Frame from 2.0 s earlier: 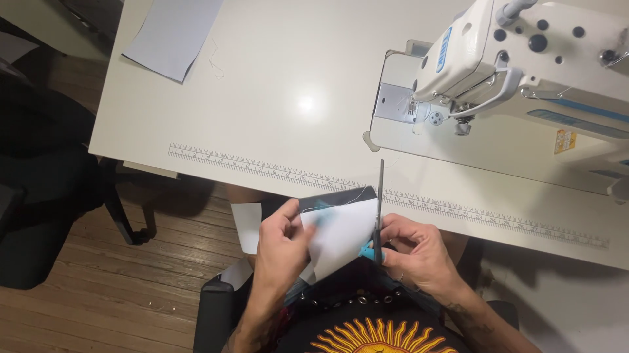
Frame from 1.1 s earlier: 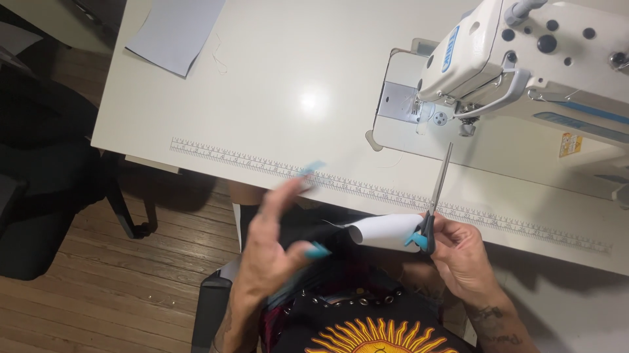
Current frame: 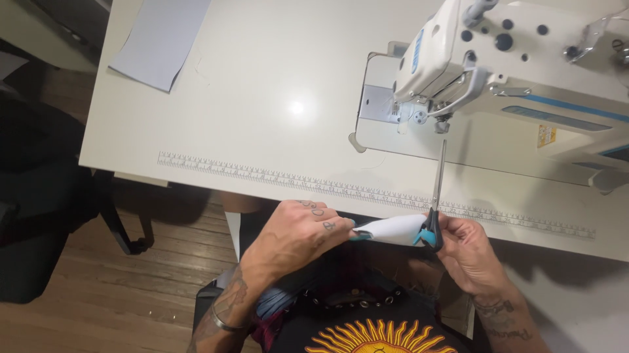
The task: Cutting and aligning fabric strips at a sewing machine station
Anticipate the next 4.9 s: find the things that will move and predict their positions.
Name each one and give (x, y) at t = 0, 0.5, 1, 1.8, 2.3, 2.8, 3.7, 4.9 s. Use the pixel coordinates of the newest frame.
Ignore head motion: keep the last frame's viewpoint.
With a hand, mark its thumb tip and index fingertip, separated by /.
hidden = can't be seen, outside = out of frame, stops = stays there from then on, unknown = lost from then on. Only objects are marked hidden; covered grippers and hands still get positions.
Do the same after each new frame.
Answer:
black-handled scissors: (435, 204) (441, 206) (436, 256) (391, 180) (427, 220) (471, 153) stops
long seamed black-and-white fabric strip: (371, 231) (364, 225) (356, 201) (365, 179) (349, 216) (349, 216) (344, 234) (288, 215)
left hand: (357, 230)/(337, 235) (365, 187)/(360, 188) (401, 153)/(389, 149) (408, 123)/(400, 129) (344, 94)/(343, 108) (334, 82)/(311, 63) (340, 93)/(341, 78) (286, 234)/(292, 228)
right hand: (431, 240)/(424, 223) (438, 239)/(427, 226) (438, 297)/(417, 300) (421, 197)/(398, 214) (407, 244)/(404, 234) (492, 218)/(505, 210) (358, 285)/(367, 237) (354, 144)/(341, 120)

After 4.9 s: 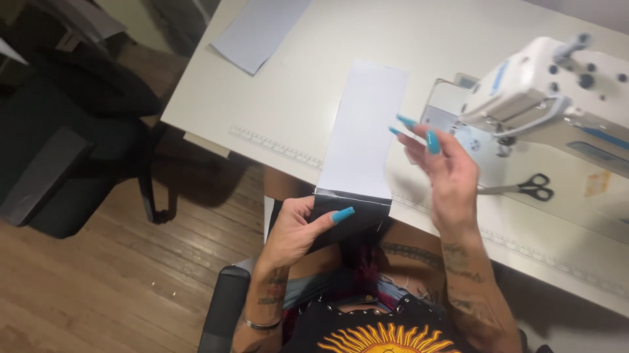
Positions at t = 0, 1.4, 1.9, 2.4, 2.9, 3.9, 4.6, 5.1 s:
long seamed black-and-white fabric strip: (354, 196) (358, 201) (347, 186) (336, 186) (340, 186) (353, 202) (362, 198) (362, 200)
left hand: (351, 211)/(355, 208) (339, 208)/(342, 223) (301, 188)/(323, 195) (305, 185)/(323, 181) (326, 191)/(320, 193) (347, 215)/(345, 194) (344, 210)/(344, 189) (345, 204)/(342, 201)
right hand: (430, 145)/(417, 126) (458, 184)/(440, 184) (418, 195)/(374, 191) (365, 215)/(354, 196) (375, 206)/(371, 211) (367, 191)/(366, 183) (353, 200)/(365, 162) (363, 201)/(371, 181)

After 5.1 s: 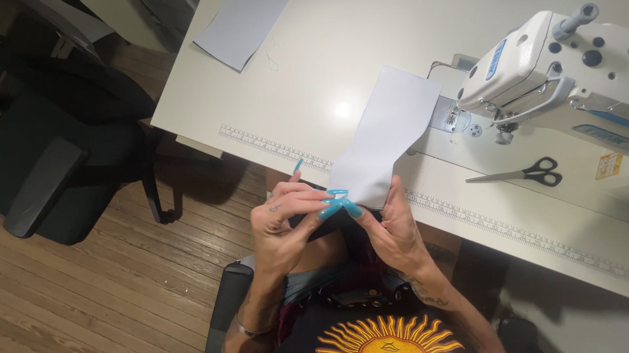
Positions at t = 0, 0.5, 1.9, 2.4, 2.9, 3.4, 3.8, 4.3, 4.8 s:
long seamed black-and-white fabric strip: (356, 199) (344, 201) (284, 305) outside outside outside stops
short black-and-white fabric strip: (242, 27) (242, 27) (242, 27) (242, 27) (242, 27) (242, 27) outside (274, 129) (23, 325)
left hand: (334, 208)/(330, 205) (261, 192)/(269, 213) outside/(256, 344) outside outside outside (232, 55)/outside (201, 192)/(228, 192) outside
right hand: (355, 202)/(362, 180) (353, 200)/(361, 169) (337, 241)/(291, 205) outside outside (241, 151)/(207, 114) (327, 199)/(316, 173) (343, 194)/(340, 168) (205, 131)/(248, 83)

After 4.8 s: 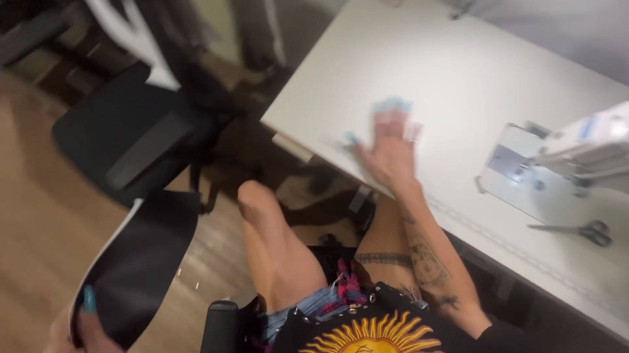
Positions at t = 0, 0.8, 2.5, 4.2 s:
short black-and-white fabric strip: (138, 263) outside outside outside
left hand: (87, 298)/(81, 301) outside outside outside
right hand: (349, 134)/(380, 106) (293, 271)/(299, 263) (237, 343)/(249, 314) (277, 347)/outside

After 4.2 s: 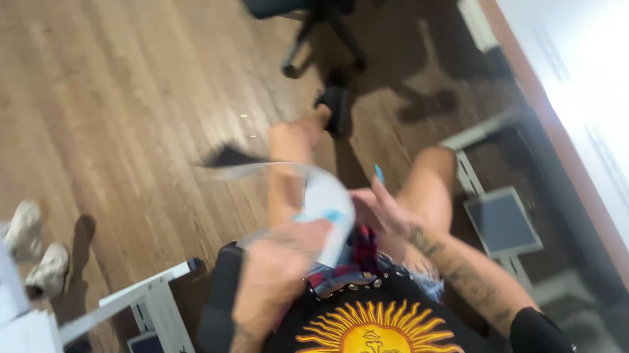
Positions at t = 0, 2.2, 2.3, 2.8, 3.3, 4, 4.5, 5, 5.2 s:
short black-and-white fabric strip: (310, 191) (476, 195) (493, 191) (525, 236) (522, 197) (474, 189) (455, 183) stops
short black-and-white fabric strip: hidden (10, 241) (209, 189) (388, 150) (423, 250) (452, 221) (450, 220) (449, 212) (451, 210)
left hand: (293, 248)/(296, 224) outside (176, 180)/(146, 163) (345, 130)/(333, 103) (414, 227)/(419, 229) (443, 203)/(434, 217) (430, 193)/(422, 216) (436, 202)/(432, 194) (438, 202)/(436, 204)
right hand: (380, 179)/(334, 195) (481, 227)/(477, 231) (491, 228)/(491, 222) (611, 266)/(557, 199) (532, 211)/(548, 189) (472, 239)/(474, 224) (480, 227)/(489, 251) (477, 224)/(467, 237) (485, 225)/(500, 218)

